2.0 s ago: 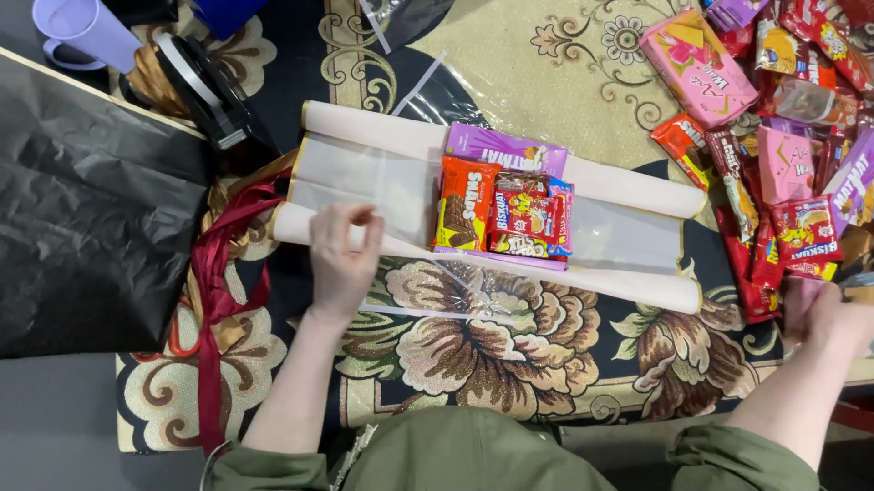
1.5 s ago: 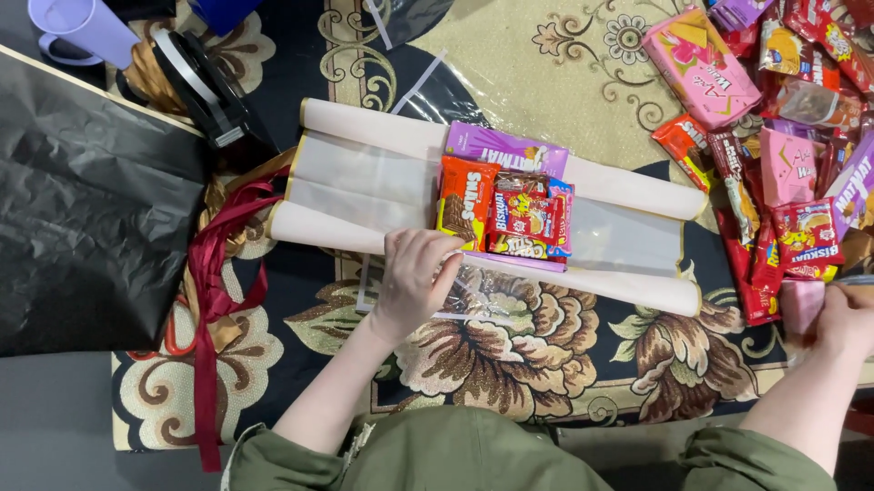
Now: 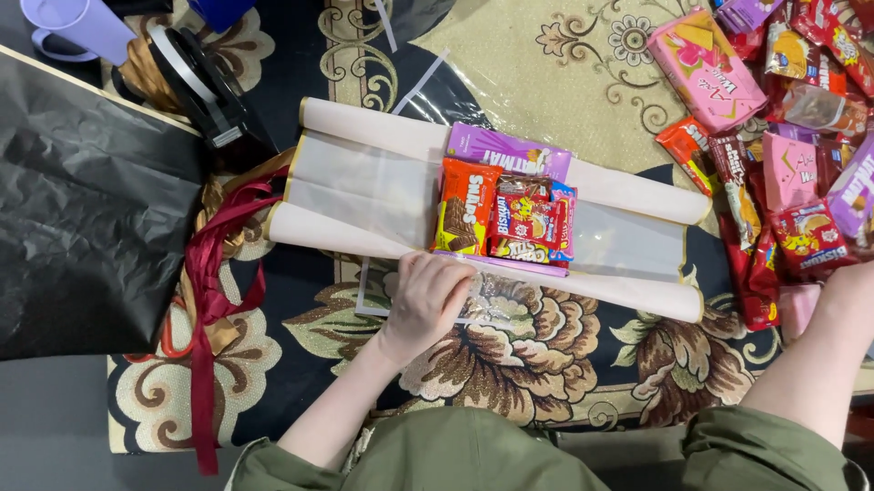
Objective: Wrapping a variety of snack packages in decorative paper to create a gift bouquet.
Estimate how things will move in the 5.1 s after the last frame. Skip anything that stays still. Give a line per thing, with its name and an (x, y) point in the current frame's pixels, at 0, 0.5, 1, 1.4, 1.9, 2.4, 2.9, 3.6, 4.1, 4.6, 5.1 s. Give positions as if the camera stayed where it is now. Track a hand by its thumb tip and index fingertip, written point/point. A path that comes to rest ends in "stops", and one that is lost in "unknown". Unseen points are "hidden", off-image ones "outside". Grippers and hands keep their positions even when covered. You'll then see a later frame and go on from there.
red Jellygum packet: hidden (828, 222) (522, 253) (523, 257) (521, 254) (519, 246) (518, 248) (523, 253) stops
left hand: (471, 281)/(474, 276) (474, 283)/(481, 276) (480, 283)/(494, 280) (493, 274)/(507, 276) (494, 276)/(502, 270) (492, 271)/(491, 267) (494, 272)/(494, 265) (503, 268)/(500, 249) (516, 307)/(516, 304) (521, 307)/(518, 306) (501, 270)/(503, 263)
right hand: (833, 270)/(845, 257) (831, 236)/(854, 233) (543, 253)/(551, 236) (526, 268)/(524, 258) (522, 269)/(517, 256) (525, 252)/(520, 247) (507, 272)/(504, 258) (540, 258)/(538, 237) (524, 311)/(516, 298) (531, 312)/(531, 307) (556, 282)/(565, 265)

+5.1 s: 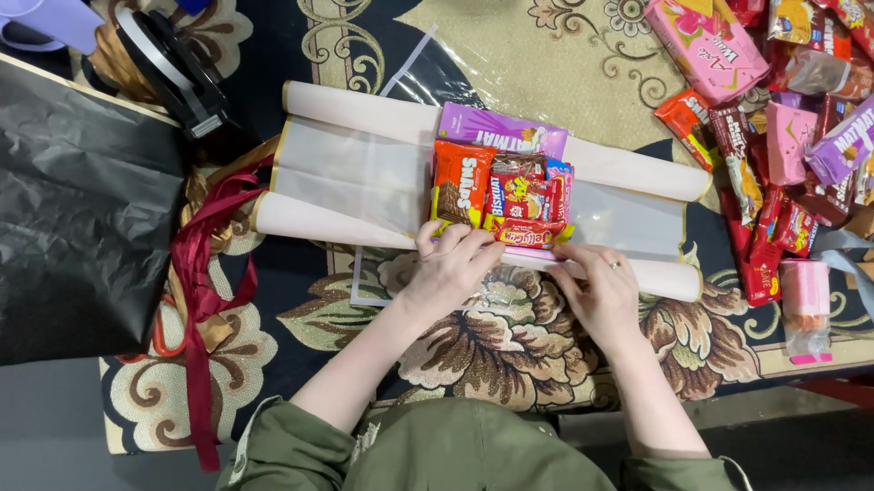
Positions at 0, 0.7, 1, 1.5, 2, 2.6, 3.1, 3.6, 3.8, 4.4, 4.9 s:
right hand: (554, 265)/(562, 246) (569, 254)/(581, 229) (549, 267)/(554, 250) (544, 261)/(551, 243) (542, 266)/(553, 240) (565, 240)/(576, 205) (533, 270)/(534, 259) (529, 266)/(531, 263) (529, 259)/(532, 254) (533, 244)/(543, 228) (528, 253)/(531, 245)

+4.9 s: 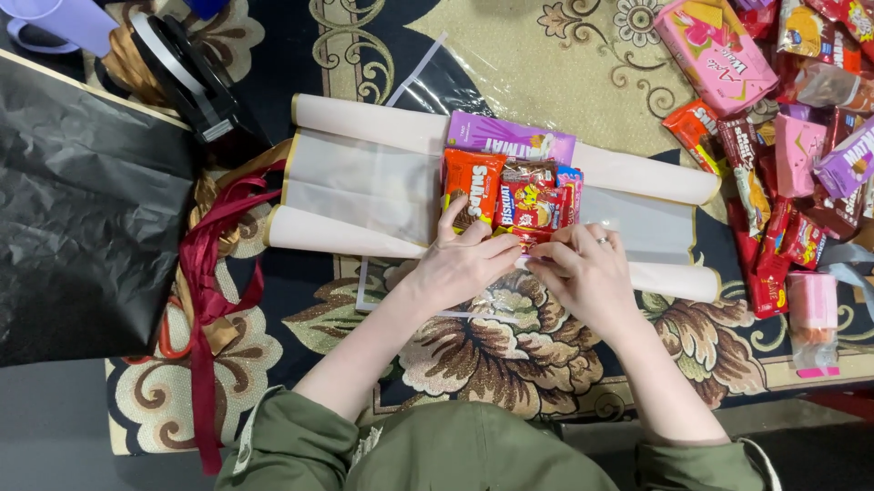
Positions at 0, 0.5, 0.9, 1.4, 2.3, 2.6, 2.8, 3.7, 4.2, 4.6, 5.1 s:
pale pink wrapping paper with gold edges: (494, 198) (492, 197) (493, 198) (492, 196) (491, 201) (492, 205) (493, 207) (493, 237) stops
stack of Snaps and Biskuat snack packs: (509, 199) (507, 199) (509, 199) (508, 199) (511, 206) (510, 212) (508, 215) (504, 243) stops
red Jellygum packet: (533, 239) (530, 240) (529, 241) (531, 240) (530, 284) stops
purple Matmat wafer pack: (511, 138) (511, 138) (511, 138) (511, 138) (507, 145) (513, 156) (519, 160) (510, 187) stops
left hand: (518, 258)/(515, 247) (507, 257)/(515, 243) (500, 249)/(506, 238) (513, 256)/(508, 233) (514, 263)/(508, 239) (505, 192)/(509, 165) (504, 161)/(511, 152) (496, 189)/(497, 186) stops
right hand: (535, 261)/(538, 253) (534, 272)/(538, 244) (533, 268)/(535, 244) (553, 235)/(549, 221) (552, 157)/(539, 142) (548, 173)/(541, 157) (583, 161)/(560, 147) (550, 184)/(555, 181) (524, 203)/(528, 200) (515, 206)/(522, 211) (514, 201)/(519, 201)

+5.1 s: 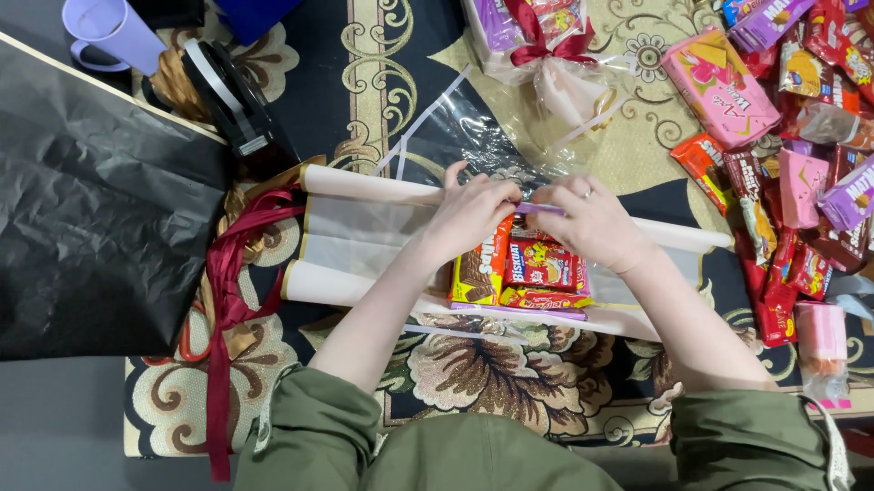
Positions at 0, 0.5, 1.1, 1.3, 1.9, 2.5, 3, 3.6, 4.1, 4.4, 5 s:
purple Matmat wafer pack: (849, 195) (849, 195) (849, 195) (849, 195) (847, 164) (871, 189) (843, 179) stops
left hand: (514, 208)/(516, 205) (531, 211)/(525, 203) (538, 209)/(526, 211) (538, 210)/(525, 212) (539, 209)/(526, 211) (539, 211)/(527, 212) (537, 209)/(526, 209) (534, 211)/(526, 207) (540, 224)/(527, 209) (530, 223)/(529, 207) (524, 231)/(527, 204)
right hand: (531, 220)/(535, 220) (533, 212)/(540, 199) (824, 250)/(845, 251) (815, 249)/(853, 250) (763, 220)/(804, 189) (830, 251)/outside outside (579, 239)/(578, 227) (559, 248)/(545, 241) (579, 249)/(555, 242) (556, 311)/(556, 291)

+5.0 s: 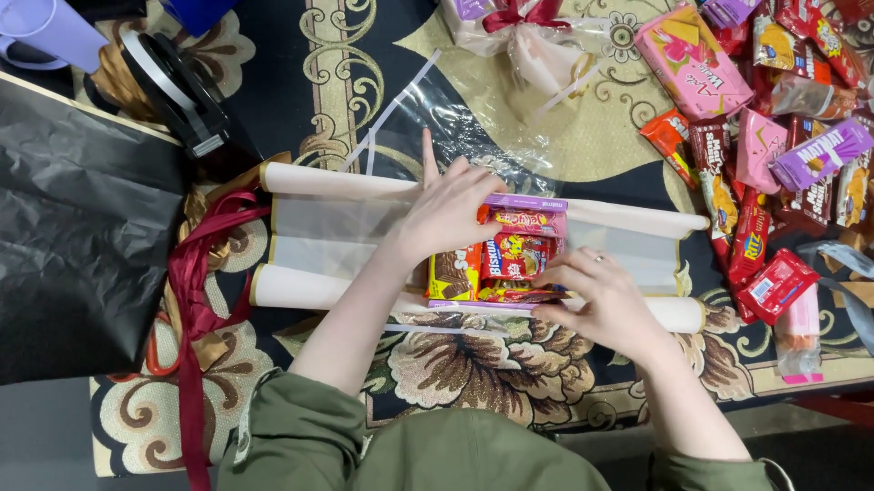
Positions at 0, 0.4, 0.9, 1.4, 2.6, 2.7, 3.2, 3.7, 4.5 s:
left hand: (500, 224)/(502, 196) (502, 223)/(503, 196) (499, 224)/(504, 194) (499, 224)/(505, 199) (504, 219)/(502, 203) (505, 219)/(503, 203) (507, 263)/(504, 199) (504, 265)/(505, 197) (496, 260)/(509, 197)
right hand: (535, 304)/(534, 285) (522, 294)/(519, 288) (518, 222)/(515, 207) (515, 230)/(513, 229) (506, 304)/(494, 289) (498, 306)/(491, 288) (508, 312)/(494, 291) (505, 307)/(490, 288) (506, 304)/(495, 289)

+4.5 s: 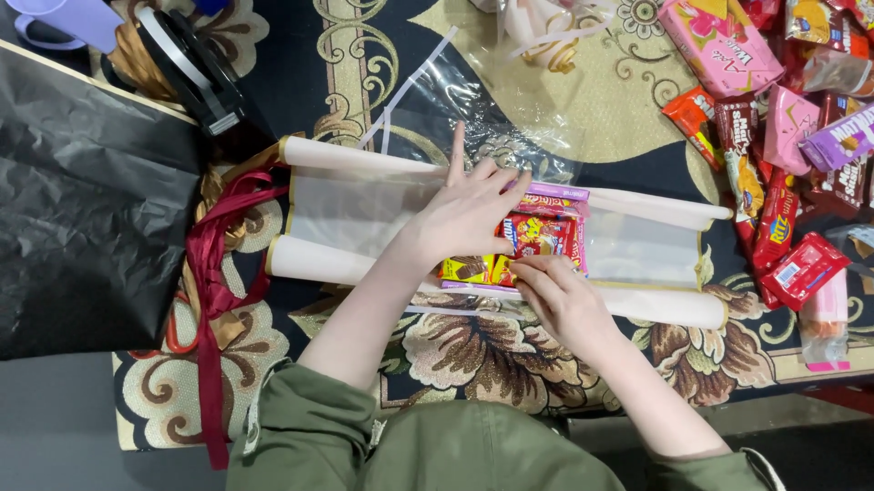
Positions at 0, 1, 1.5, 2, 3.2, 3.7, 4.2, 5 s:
red Jellygum packet: (548, 205) (542, 205) (540, 204) (524, 205) stops
purple Matmat wafer pack: (531, 190) (529, 188) (527, 189) (513, 187) stops
left hand: (511, 241)/(526, 177) (504, 254)/(527, 180) (510, 253)/(526, 202) (443, 166)/(447, 135) (234, 157)/(242, 167) (247, 183)/(266, 209) (243, 163)/(266, 208) (258, 159)/(261, 187)
right hand: (521, 286)/(510, 270) (534, 266)/(551, 209) (535, 264)/(547, 206) (530, 263)/(539, 203) stops

